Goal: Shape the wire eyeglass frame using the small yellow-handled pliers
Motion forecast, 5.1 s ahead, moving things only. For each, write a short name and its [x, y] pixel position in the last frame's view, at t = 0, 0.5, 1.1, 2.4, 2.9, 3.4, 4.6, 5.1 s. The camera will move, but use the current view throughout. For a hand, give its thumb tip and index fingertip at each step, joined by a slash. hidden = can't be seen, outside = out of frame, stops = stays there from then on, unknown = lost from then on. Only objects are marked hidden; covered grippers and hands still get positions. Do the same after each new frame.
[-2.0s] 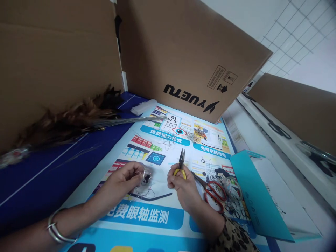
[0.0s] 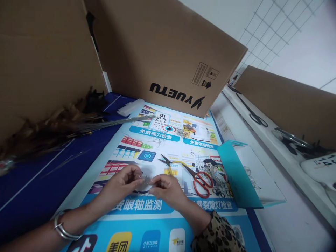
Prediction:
thin silver wire frame: [146, 182] [149, 181] [146, 174] [150, 174] [148, 173] [154, 174] [159, 171] [157, 172]
left hand: [144, 178]/[140, 176] [141, 177]/[143, 175] [142, 167]/[138, 167] [147, 178]/[147, 162] [142, 172]/[142, 161] [143, 183]/[153, 177] [140, 176]/[140, 173] [139, 176]/[140, 177]
right hand: [149, 191]/[150, 185] [158, 182]/[158, 177] [158, 179]/[157, 175] [156, 172]/[156, 176] [156, 173]/[156, 176] [155, 175]/[156, 177] [168, 168]/[169, 165] [165, 171]/[167, 166]

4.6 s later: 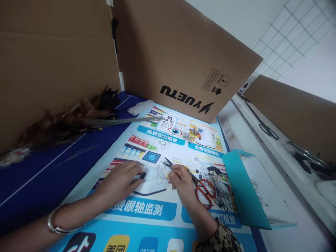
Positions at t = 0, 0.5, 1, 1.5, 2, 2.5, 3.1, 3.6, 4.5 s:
thin silver wire frame: [162, 174] [161, 175] [159, 176] [160, 175] [156, 180] [154, 179] [155, 181] [157, 182] [153, 184]
left hand: [143, 178]/[143, 175] [142, 177]/[143, 179] [141, 177]/[143, 179] [144, 172]/[139, 175] [145, 170]/[140, 173] [147, 178]/[141, 183] [149, 190]/[146, 196] [149, 176]/[145, 178] unknown
right hand: [171, 173]/[173, 169] [169, 175]/[171, 170] [166, 178]/[168, 171] [167, 177]/[169, 172] [164, 180]/[164, 176] [163, 186]/[160, 182] [163, 190]/[165, 194] [166, 194]/[166, 197] [161, 179]/[159, 180]

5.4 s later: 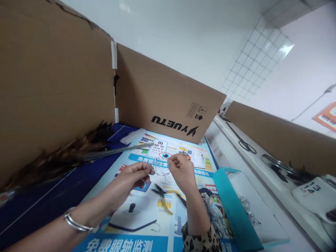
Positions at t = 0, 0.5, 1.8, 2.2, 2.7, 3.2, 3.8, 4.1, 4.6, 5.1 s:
left hand: [153, 169]/[152, 171] [162, 182]/[164, 175] [163, 183]/[163, 185] [156, 180]/[162, 183] [154, 175]/[160, 181] [150, 171]/[158, 175] [149, 170]/[157, 172] [149, 168]/[155, 168] [150, 168]/[159, 167] [151, 168]/[160, 169]

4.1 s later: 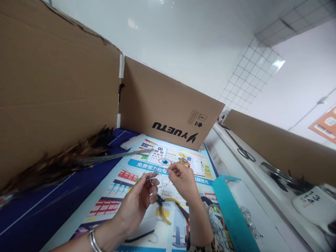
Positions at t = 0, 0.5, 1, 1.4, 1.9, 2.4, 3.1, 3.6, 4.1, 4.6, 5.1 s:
left hand: [149, 174]/[156, 174] [150, 174]/[159, 172] [151, 174]/[160, 175] [151, 174]/[160, 176] [152, 175]/[161, 178] [150, 174]/[158, 177] [148, 170]/[149, 174] [159, 197]/[162, 192] [159, 206]/[165, 195] [159, 208]/[165, 197] [155, 208]/[159, 199]
right hand: [170, 171]/[168, 174] [170, 172]/[168, 174] [170, 173]/[167, 175] [169, 172]/[167, 174] [169, 173]/[166, 175] [168, 173]/[166, 175] [163, 176]/[161, 178] [165, 173]/[163, 175] stops

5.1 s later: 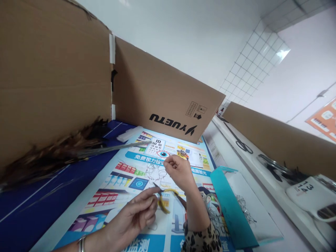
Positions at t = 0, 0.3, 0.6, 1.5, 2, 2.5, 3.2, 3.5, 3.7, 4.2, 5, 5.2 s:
left hand: [154, 199]/[158, 191] [150, 193]/[153, 188] [147, 188]/[150, 181] [143, 177]/[147, 179] [143, 177]/[145, 180] [144, 178]/[145, 181] [143, 178]/[146, 181] [144, 178]/[146, 178] [144, 177]/[146, 178] [142, 175]/[146, 174] [142, 172]/[153, 173] [143, 173]/[153, 173]

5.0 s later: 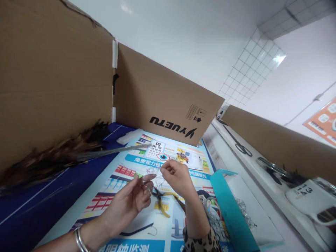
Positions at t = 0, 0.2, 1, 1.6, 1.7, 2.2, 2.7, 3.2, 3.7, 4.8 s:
small yellow-handled pliers: [161, 196] [161, 196] [161, 196] [161, 196] [161, 196] [161, 196] [161, 196] [161, 196] [157, 187] [156, 190]
thin silver wire frame: [156, 179] [156, 180] [152, 179] [143, 197] [142, 200] [144, 197] [139, 204] [141, 206] [141, 207] [140, 201]
left hand: [143, 175]/[153, 176] [143, 176]/[154, 176] [144, 178]/[155, 180] [145, 186]/[142, 190] [144, 190]/[140, 194] [138, 189]/[131, 196] [136, 191]/[132, 198] [139, 194]/[133, 204] [139, 196]/[131, 206] [138, 192]/[134, 203]
right hand: [163, 170]/[161, 173] [164, 170]/[161, 173] [162, 171]/[159, 173] [150, 189]/[148, 192] [148, 191]/[146, 194] [154, 198]/[154, 202] [147, 207]/[146, 214] [152, 203]/[152, 212] [164, 200]/[163, 199] [158, 205]/[159, 192]

